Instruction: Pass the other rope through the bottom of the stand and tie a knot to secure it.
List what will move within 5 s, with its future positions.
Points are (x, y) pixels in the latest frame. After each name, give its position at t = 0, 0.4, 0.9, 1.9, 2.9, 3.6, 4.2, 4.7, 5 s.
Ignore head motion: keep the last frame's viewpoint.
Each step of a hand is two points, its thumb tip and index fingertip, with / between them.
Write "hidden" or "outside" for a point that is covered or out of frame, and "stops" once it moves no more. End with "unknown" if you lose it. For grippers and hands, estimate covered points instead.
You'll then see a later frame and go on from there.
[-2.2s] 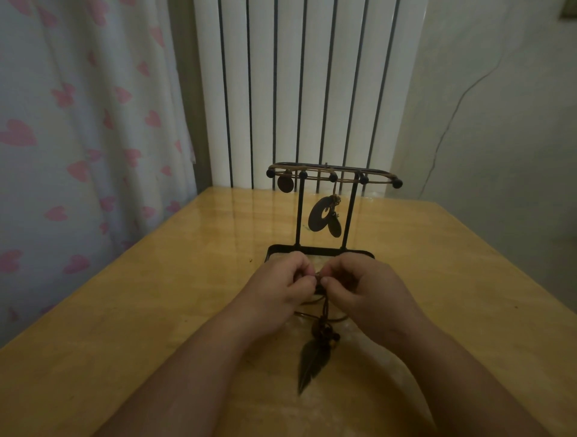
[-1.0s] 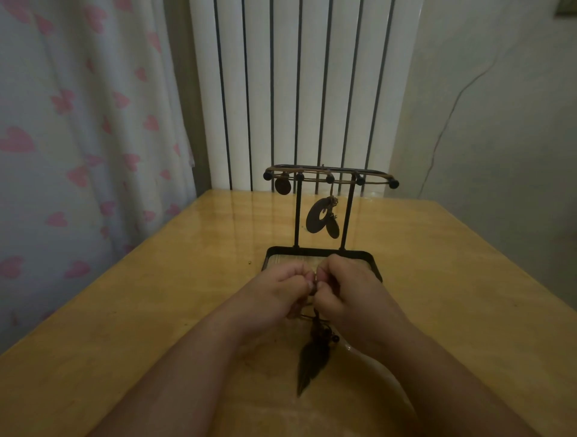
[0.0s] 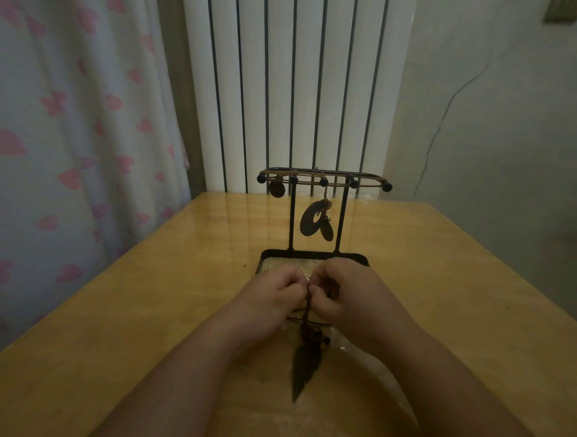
left hand: (305, 285)/(310, 294) (305, 282)/(308, 292) (306, 289)/(309, 294) (307, 283)/(310, 293) (308, 282)/(311, 293) (308, 274)/(317, 286) (308, 279)/(309, 288) (309, 277)/(310, 288) (298, 271)/(308, 282)
right hand: (303, 287)/(305, 290) (306, 287)/(308, 288) (305, 291)/(307, 292) (305, 288)/(309, 289) (304, 283)/(308, 287) (307, 278)/(309, 281) (310, 282)/(307, 283) (308, 278)/(312, 280) (329, 262)/(327, 267)

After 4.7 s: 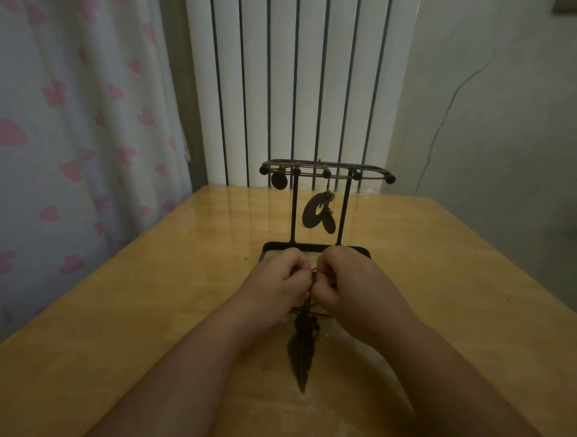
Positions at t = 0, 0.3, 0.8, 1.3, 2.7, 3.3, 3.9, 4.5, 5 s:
left hand: (311, 268)/(312, 279) (300, 262)/(311, 273) (311, 263)/(315, 267) (308, 268)/(313, 278) (304, 266)/(311, 276) (305, 265)/(312, 275) (313, 266)/(320, 269) (303, 264)/(313, 271) (303, 266)/(313, 271)
right hand: (310, 270)/(315, 271) (331, 254)/(329, 258) (314, 267)/(315, 271) (312, 271)/(313, 270) (315, 269)/(312, 266) (314, 265)/(312, 263) (317, 265)/(315, 268) (318, 270)/(321, 253) (337, 273)/(326, 269)

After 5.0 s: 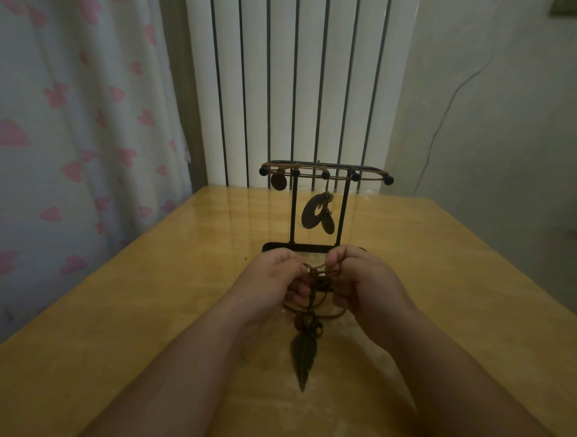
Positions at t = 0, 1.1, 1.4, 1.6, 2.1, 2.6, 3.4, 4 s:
brown cord necklace with leaf pendant: (307, 320) (306, 320) (302, 318) (298, 318) (295, 312) (297, 311) stops
left hand: (302, 266)/(312, 271) (306, 272)/(317, 272) (292, 269)/(305, 269) (290, 268)/(303, 267) (291, 264)/(298, 269) (293, 267)/(302, 256) (294, 269)/(300, 265) (291, 264)/(296, 260)
right hand: (336, 273)/(324, 269) (320, 264)/(313, 272) (329, 266)/(329, 269) (316, 268)/(314, 275) (345, 238)/(338, 249) (352, 255)/(342, 253) (299, 290)/(303, 277) (307, 288)/(306, 273)

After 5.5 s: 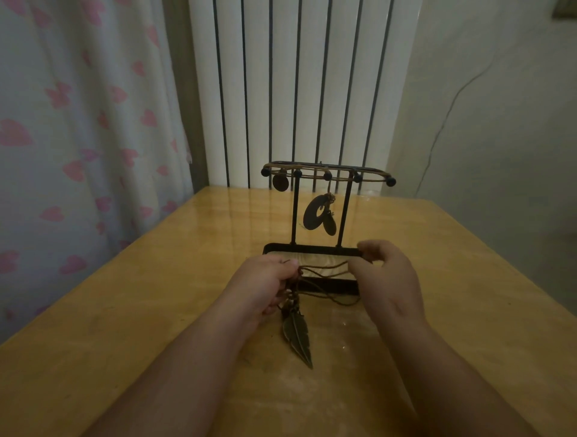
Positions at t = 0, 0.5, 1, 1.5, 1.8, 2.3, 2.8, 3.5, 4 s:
brown cord necklace with leaf pendant: (292, 304) (296, 308) (303, 309) (302, 309) (302, 309) (301, 311) (300, 311) (299, 311) (350, 290)
left hand: (296, 262)/(300, 277) (309, 263)/(308, 283) (306, 270)/(314, 286) (307, 269)/(313, 283) (304, 262)/(315, 277) (289, 265)/(302, 268) (286, 262)/(296, 258) (295, 254)/(304, 251) (280, 249)/(277, 267)
right hand: (351, 257)/(356, 240) (321, 261)/(312, 269) (372, 241)/(362, 238) (314, 266)/(308, 274) (322, 257)/(313, 273) (371, 233)/(351, 239) (360, 232)/(349, 218) (292, 278)/(288, 276) (384, 229)/(367, 233)

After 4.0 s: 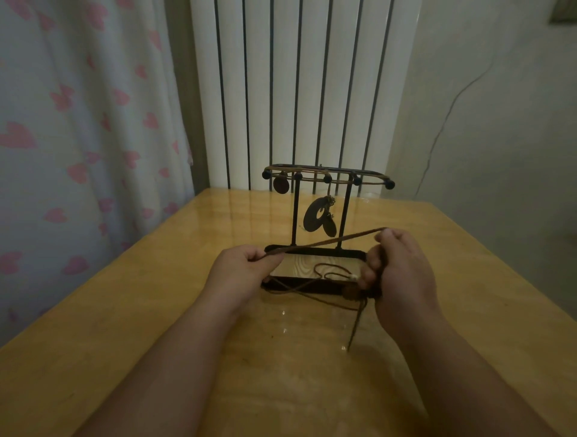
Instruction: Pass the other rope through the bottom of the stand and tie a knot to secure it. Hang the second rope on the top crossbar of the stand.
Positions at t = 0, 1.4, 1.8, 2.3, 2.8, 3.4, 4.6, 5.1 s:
brown cord necklace with leaf pendant: (350, 291) (305, 300) (361, 309) (315, 296) (339, 282) (323, 303) (343, 316) (350, 308)
left hand: (280, 251)/(277, 268) (303, 265)/(306, 264) (276, 262)/(281, 262) (282, 245)/(289, 248) (279, 260)/(285, 257) (290, 249)/(294, 242) (296, 262)/(297, 259) (280, 261)/(284, 248)
right hand: (383, 231)/(366, 234) (305, 272)/(299, 272) (408, 228)/(390, 227) (331, 269)/(327, 273) (375, 251)/(359, 266) (323, 288)/(323, 288) (330, 256)/(318, 262) (352, 236)/(341, 249)

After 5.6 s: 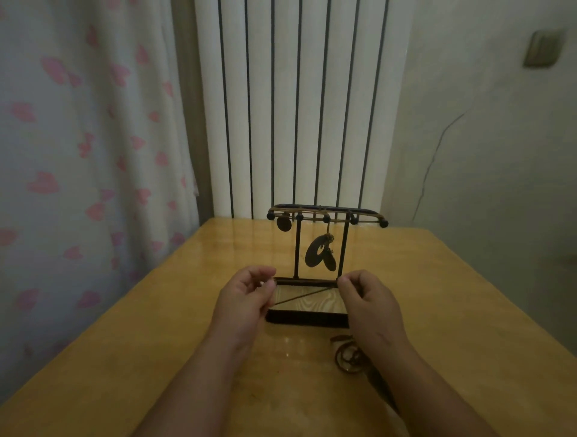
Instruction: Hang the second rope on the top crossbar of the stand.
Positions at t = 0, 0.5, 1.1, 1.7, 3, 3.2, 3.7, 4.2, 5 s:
brown cord necklace with leaf pendant: (346, 341) (354, 342) (352, 344) (349, 311) (383, 275) (383, 266) (377, 264) (363, 273) (335, 253)
left hand: (271, 284)/(275, 269) (263, 263)/(271, 256) (255, 221)/(261, 205) (260, 213)/(263, 200) (282, 212)/(288, 200) (282, 212)/(287, 201) (280, 214)/(284, 202) (315, 250)/(321, 246) (310, 256)/(316, 267)
right hand: (343, 273)/(335, 280) (338, 251)/(333, 256) (337, 218)/(330, 222) (335, 185)/(330, 192) (357, 183)/(364, 200) (381, 194)/(367, 200) (392, 206)/(382, 210) (369, 243)/(359, 240) (362, 243)/(354, 240)

